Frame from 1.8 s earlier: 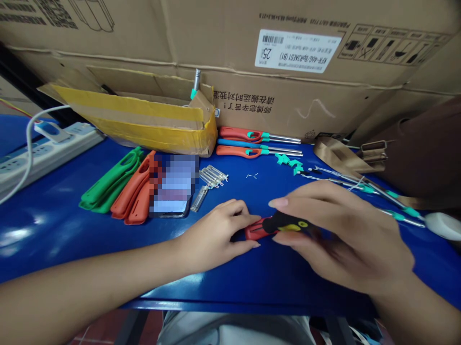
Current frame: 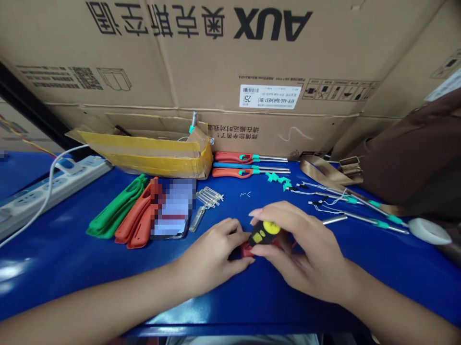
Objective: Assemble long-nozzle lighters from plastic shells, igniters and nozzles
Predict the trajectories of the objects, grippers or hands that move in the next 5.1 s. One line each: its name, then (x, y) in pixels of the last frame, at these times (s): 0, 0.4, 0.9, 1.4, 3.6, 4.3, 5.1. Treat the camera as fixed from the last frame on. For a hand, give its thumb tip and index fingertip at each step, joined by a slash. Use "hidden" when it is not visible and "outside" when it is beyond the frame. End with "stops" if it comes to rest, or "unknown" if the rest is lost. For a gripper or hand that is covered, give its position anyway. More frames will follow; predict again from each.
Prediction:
black and yellow screwdriver: (262, 234) (322, 173) (318, 177) (322, 176) (322, 173) (317, 176) (313, 178)
assembled red long-nozzle lighter: (277, 247) (270, 249) (262, 211) (251, 159) (247, 160) stops
red plastic shell half: (145, 215) (145, 215) (145, 215) (145, 215) (145, 215) (143, 206) (258, 225)
red plastic shell half: (145, 222) (145, 222) (145, 222) (145, 222) (145, 222) (144, 214) (258, 231)
left hand: (252, 257)/(254, 248) (232, 264)/(240, 239) (239, 214)/(244, 210) (238, 169)/(238, 162) (142, 221)/(132, 221) (149, 210)/(132, 221) (249, 243)/(247, 214)
right hand: (255, 249)/(249, 219) (340, 160)/(348, 150) (335, 165)/(338, 166) (331, 173)/(335, 171) (320, 178)/(315, 173) (311, 177)/(307, 172) (269, 243)/(260, 223)

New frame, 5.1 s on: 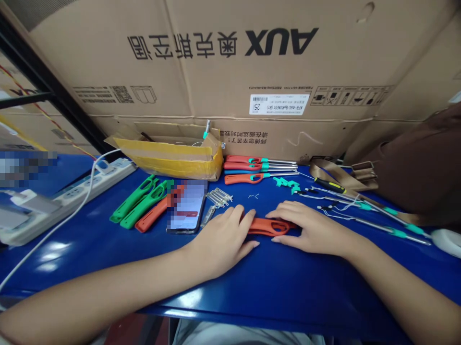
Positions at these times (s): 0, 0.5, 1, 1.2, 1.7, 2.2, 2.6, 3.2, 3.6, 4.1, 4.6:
red plastic shell half: (265, 225) (261, 217) (259, 225) (259, 224) (264, 225) (260, 218) (259, 219) (260, 217) (260, 216) (255, 213) (255, 213)
red plastic shell half: (265, 231) (261, 229) (271, 254) (273, 252) (274, 246) (268, 238) (265, 239) (262, 238) (260, 236) stops
metal nozzle with wired igniter: hidden hidden hidden hidden (357, 203) (346, 181) (312, 206) (327, 208) (306, 206) (300, 205) (290, 215)
left hand: (256, 241)/(255, 214) (246, 233)/(251, 204) (246, 232)/(252, 208) (252, 236)/(258, 219) (252, 251)/(252, 243) (247, 245)/(247, 237) (251, 248)/(250, 236) (246, 246)/(245, 238) (249, 248)/(246, 236) (251, 238)/(244, 231) (250, 224)/(240, 213)
right hand: (275, 243)/(267, 224) (280, 212)/(289, 225) (282, 239)/(294, 242) (282, 230)/(291, 233) (336, 197)/(332, 196) (329, 174)/(327, 173) (298, 209)/(293, 208) (309, 210)/(309, 214) (292, 210)/(283, 204) (292, 208)/(289, 207) (286, 219)/(278, 218)

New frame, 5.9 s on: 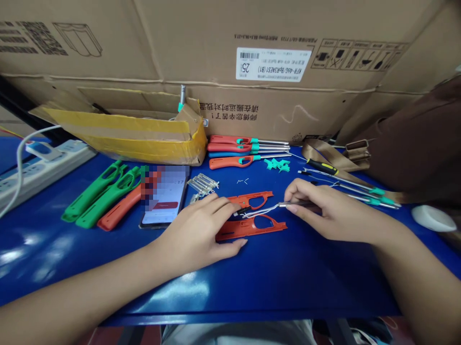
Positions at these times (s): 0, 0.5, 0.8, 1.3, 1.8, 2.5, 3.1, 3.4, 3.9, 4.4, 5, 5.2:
metal nozzle with wired igniter: (297, 204) (297, 220) (295, 221) (294, 220) (293, 220) (287, 218) (281, 223) (281, 224) (282, 226) (286, 217) (282, 220) (281, 223)
left hand: (242, 239)/(240, 213) (235, 234)/(241, 220) (240, 235)/(243, 223) (241, 232)/(244, 222) (241, 233)/(245, 222) (239, 230)/(243, 221) (234, 229)/(237, 225) (237, 228)/(238, 227) (235, 218)/(235, 220) (237, 218)/(242, 214) (240, 220)/(243, 221) (239, 220)/(241, 221)
right hand: (287, 210)/(286, 207) (290, 223)/(296, 225) (288, 225)/(290, 226) (285, 226)/(288, 228) (286, 224)/(289, 227) (277, 218)/(282, 225) (269, 230)/(267, 230) (266, 227)/(266, 231) (273, 238)/(270, 238) (274, 219)/(276, 222) (273, 223)/(280, 228) (271, 214)/(273, 216)

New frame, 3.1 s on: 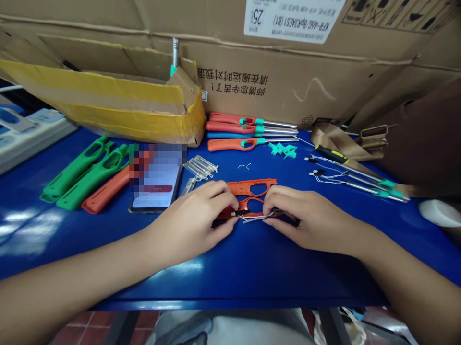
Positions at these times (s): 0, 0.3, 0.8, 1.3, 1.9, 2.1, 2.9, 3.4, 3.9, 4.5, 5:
teal plastic trigger: hidden hidden hidden hidden hidden hidden (292, 179) (262, 208) (252, 205) (256, 206) (251, 208)
left hand: (233, 217)/(236, 213) (236, 216)/(237, 215) (234, 206)/(234, 207) (236, 206)/(242, 201) (240, 208)/(243, 209) (238, 207)/(240, 208) (236, 211)/(242, 205) (252, 228)/(251, 208) (242, 212)/(241, 218) (234, 207)/(238, 205) (237, 209)/(240, 211)
right hand: (270, 220)/(268, 219) (268, 216)/(267, 221) (274, 228)/(272, 228) (277, 208)/(278, 211) (275, 212)/(283, 217) (274, 202)/(275, 204) (286, 180)/(285, 180) (264, 205)/(268, 202) (262, 215)/(258, 210) (273, 212)/(270, 215) (266, 214)/(264, 218)

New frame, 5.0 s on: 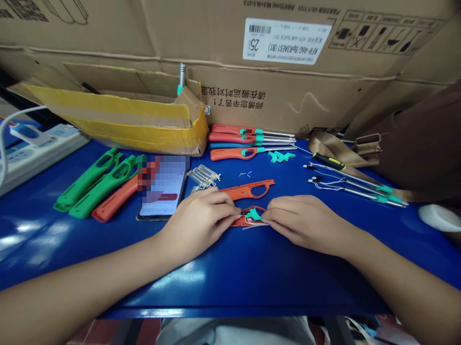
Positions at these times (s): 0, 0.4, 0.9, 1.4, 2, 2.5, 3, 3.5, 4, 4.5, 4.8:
left hand: (239, 216)/(243, 218) (239, 217)/(242, 219) (239, 217)/(240, 221) (240, 219)/(239, 222) (246, 230)/(249, 216) (243, 232)/(249, 216) (241, 233)/(247, 219) (240, 231)/(245, 222) (238, 228)/(247, 217) (249, 230)/(252, 227) (252, 226)/(254, 227)
right hand: (267, 220)/(266, 224) (268, 222)/(267, 226) (267, 223)/(266, 227) (267, 225)/(266, 232) (270, 219)/(267, 225) (264, 232)/(257, 226) (261, 231)/(254, 231) (262, 233)/(254, 233) (280, 232)/(276, 231) (271, 226)/(267, 228) (269, 225)/(269, 228)

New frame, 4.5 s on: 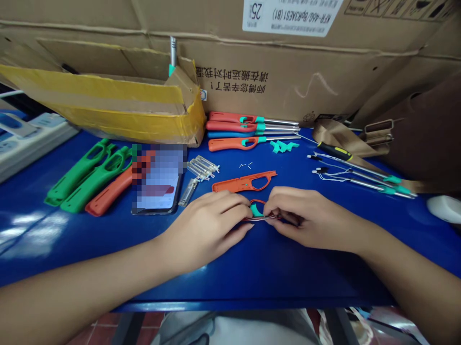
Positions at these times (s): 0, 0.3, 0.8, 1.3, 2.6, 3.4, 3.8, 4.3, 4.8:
red plastic shell half: (250, 212) (251, 211) (249, 212) (249, 212) (248, 212) (242, 214) stops
metal nozzle with wired igniter: (290, 217) (289, 216) (290, 215) (290, 214) (291, 209) (290, 209) (289, 210) (289, 208) (285, 208)
clear plastic fuel tank: (188, 192) (188, 192) (188, 192) (188, 192) (188, 192) (190, 187) (190, 185) (209, 196) (233, 214)
left hand: (249, 224)/(252, 221) (252, 220)/(254, 221) (250, 217)/(253, 221) (252, 219)/(255, 223) (245, 223)/(250, 224) (241, 210)/(223, 214) (191, 191)/(190, 178) (213, 199)/(220, 198) (241, 219)/(255, 213)
right hand: (272, 219)/(268, 222) (270, 219)/(270, 222) (269, 220)/(269, 222) (270, 216)/(272, 223) (267, 223)/(260, 225) (268, 220)/(262, 223) (273, 214)/(271, 220) (269, 213)/(264, 219) (258, 212)/(257, 214)

